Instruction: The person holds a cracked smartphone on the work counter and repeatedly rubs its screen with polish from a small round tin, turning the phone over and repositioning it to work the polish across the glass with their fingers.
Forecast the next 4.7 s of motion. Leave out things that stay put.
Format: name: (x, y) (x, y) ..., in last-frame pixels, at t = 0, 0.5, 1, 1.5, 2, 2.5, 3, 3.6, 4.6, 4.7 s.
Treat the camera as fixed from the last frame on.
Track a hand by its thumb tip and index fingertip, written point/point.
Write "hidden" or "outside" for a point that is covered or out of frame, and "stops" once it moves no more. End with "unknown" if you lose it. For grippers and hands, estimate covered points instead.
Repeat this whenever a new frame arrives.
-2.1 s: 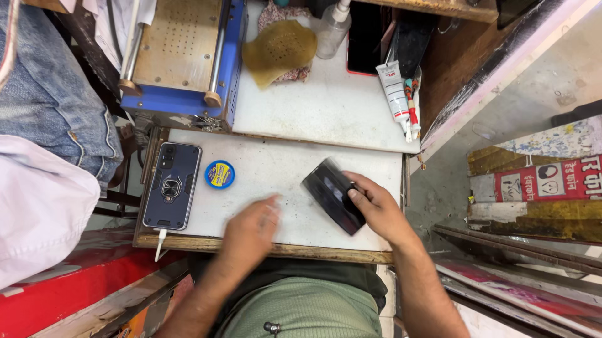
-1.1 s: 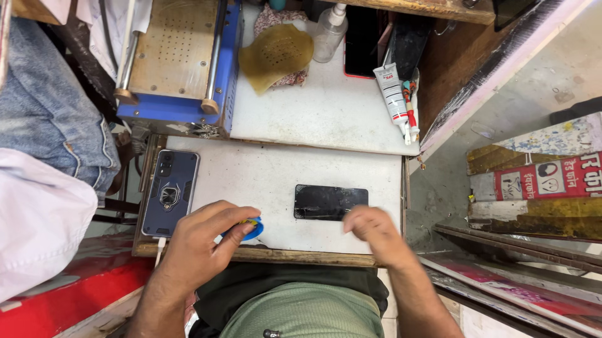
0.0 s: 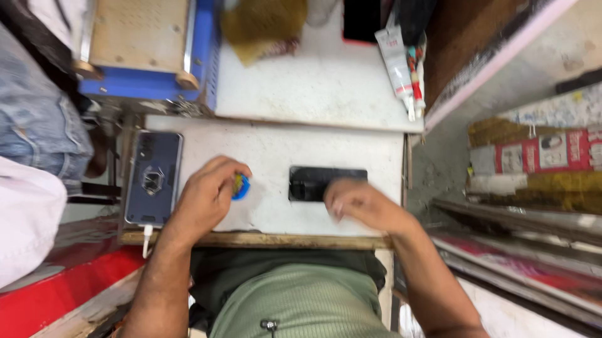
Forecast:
small round blue tin with yellow label: (236, 186) hidden hidden hidden hidden hidden hidden hidden (267, 194) (268, 195)
left hand: (232, 182)/(249, 175) (272, 186)/(281, 168) (290, 206)/(282, 172) (293, 210)/(279, 171) (294, 211)/(277, 176) (293, 208)/(279, 172) (298, 211)/(285, 166) (299, 207)/(283, 171) stops
right hand: (336, 203)/(335, 212) (317, 162)/(315, 158) (314, 167)/(316, 161) (312, 173)/(316, 161) (313, 175)/(321, 164) (315, 168)/(318, 161) (314, 164)/(328, 166) (318, 162)/(330, 166) (324, 164)/(332, 168) (325, 163)/(333, 167)

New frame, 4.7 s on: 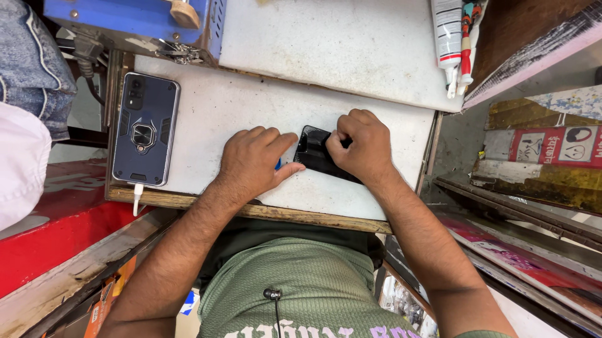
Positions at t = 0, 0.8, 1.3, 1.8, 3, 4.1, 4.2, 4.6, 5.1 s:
small round blue tin with yellow label: (271, 163) (271, 164) (272, 162) (271, 162) (272, 161) (275, 162) (273, 161) (274, 161) (253, 163)
left hand: (302, 173)/(290, 139) (300, 170)/(284, 152) (301, 170)/(288, 148) (301, 168)/(290, 142) (301, 167)/(289, 145) (301, 164)/(282, 157) (301, 164)/(282, 153) (299, 160)/(285, 150) (284, 191)/(271, 161)
right hand: (336, 133)/(345, 140) (336, 130)/(345, 132) (341, 131)/(351, 138) (345, 134)/(353, 140) (347, 133)/(354, 140) (340, 126)/(351, 135) (342, 128)/(351, 136) (348, 128)/(356, 136) (344, 121)/(350, 129)

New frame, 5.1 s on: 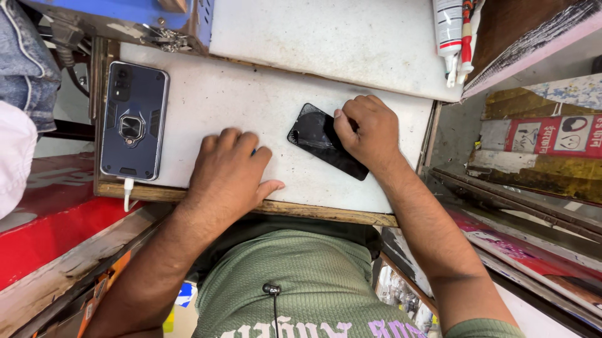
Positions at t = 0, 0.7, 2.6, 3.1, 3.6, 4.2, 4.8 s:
small round blue tin with yellow label: (248, 156) hidden (245, 159) (253, 161) (255, 162) (269, 168) (283, 181)
left hand: (280, 185)/(266, 154) (307, 161)/(311, 106) (257, 154)/(248, 117) (264, 170)/(251, 143) (258, 168)/(260, 140) (277, 175)/(278, 152) (288, 186)/(292, 166)
right hand: (340, 112)/(347, 120) (357, 124)/(353, 118) (553, 167)/(549, 164) (598, 177)/(591, 177) (533, 180)/(555, 170) (458, 161)/(458, 154) (309, 175)/(303, 169)

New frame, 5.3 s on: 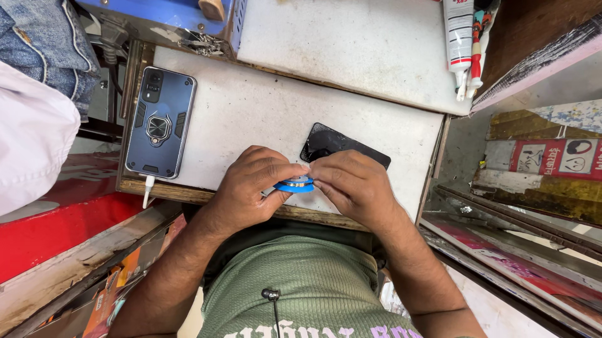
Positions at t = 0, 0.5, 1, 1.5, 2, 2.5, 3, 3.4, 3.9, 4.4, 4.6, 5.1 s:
small round blue tin with yellow label: (294, 184) (294, 183) (265, 178) (271, 182) (253, 153) (267, 145) (279, 138) (277, 136) (276, 141) (275, 141) (274, 139) (272, 154)
left hand: (299, 190)/(304, 168) (300, 193)/(305, 167) (279, 184)/(279, 165) (283, 187)/(287, 164) (256, 148)/(266, 140) (296, 149)/(306, 120) (302, 153)/(305, 127) (307, 173)/(304, 125) (305, 172)/(304, 125) (305, 171)/(304, 125) (307, 169)/(304, 123) (304, 171)/(303, 129)
right hand: (313, 182)/(313, 171) (325, 178)/(325, 175) (410, 145)/(405, 149) (378, 184)/(370, 200) (337, 154)/(340, 152) (346, 110)/(340, 101) (336, 125)/(338, 117) (335, 127)/(336, 116) (331, 130)/(335, 117) (329, 133)/(335, 120) (330, 132)/(333, 116) (329, 137)/(334, 124)

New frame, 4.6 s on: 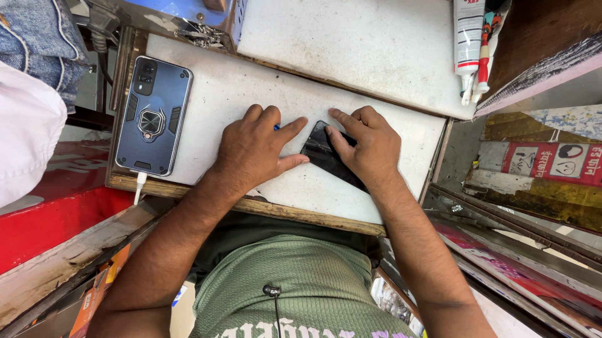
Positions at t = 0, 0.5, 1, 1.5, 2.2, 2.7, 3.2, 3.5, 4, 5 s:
small round blue tin with yellow label: (272, 135) (269, 151) (278, 149) (277, 152) (279, 157) (279, 162) (283, 170) (283, 166) (281, 157) (274, 153)
left hand: (304, 167)/(303, 120) (302, 170)/(302, 126) (305, 172)/(305, 123) (304, 171)/(301, 131) (305, 169)/(296, 146) (307, 177)/(301, 149) (307, 189)/(303, 143) (308, 188)/(301, 146) (305, 178)/(299, 138) (299, 170)/(294, 139)
right hand: (329, 130)/(334, 114) (329, 135)/(334, 122) (333, 131)/(345, 134) (340, 122)/(349, 135) (336, 123)/(342, 130) (341, 122)/(351, 133) (339, 140)/(352, 145) (343, 140)/(355, 147) (344, 139)/(352, 145) (339, 127)/(350, 131)

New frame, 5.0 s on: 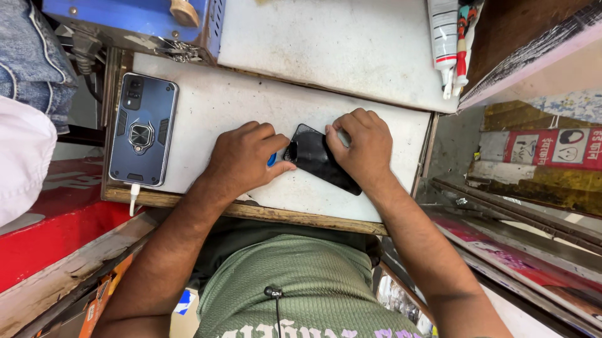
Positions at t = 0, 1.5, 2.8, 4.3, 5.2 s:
small round blue tin with yellow label: (266, 158) (258, 159) (266, 157) (242, 142) (288, 140)
left hand: (293, 173)/(285, 143) (287, 170)/(280, 141) (291, 169)/(279, 151) (304, 178)/(310, 125) (299, 173)/(304, 122)
right hand: (329, 129)/(339, 132) (328, 131)/(334, 131) (331, 128)/(340, 138) (342, 145)/(341, 139) (414, 183)/(408, 165)

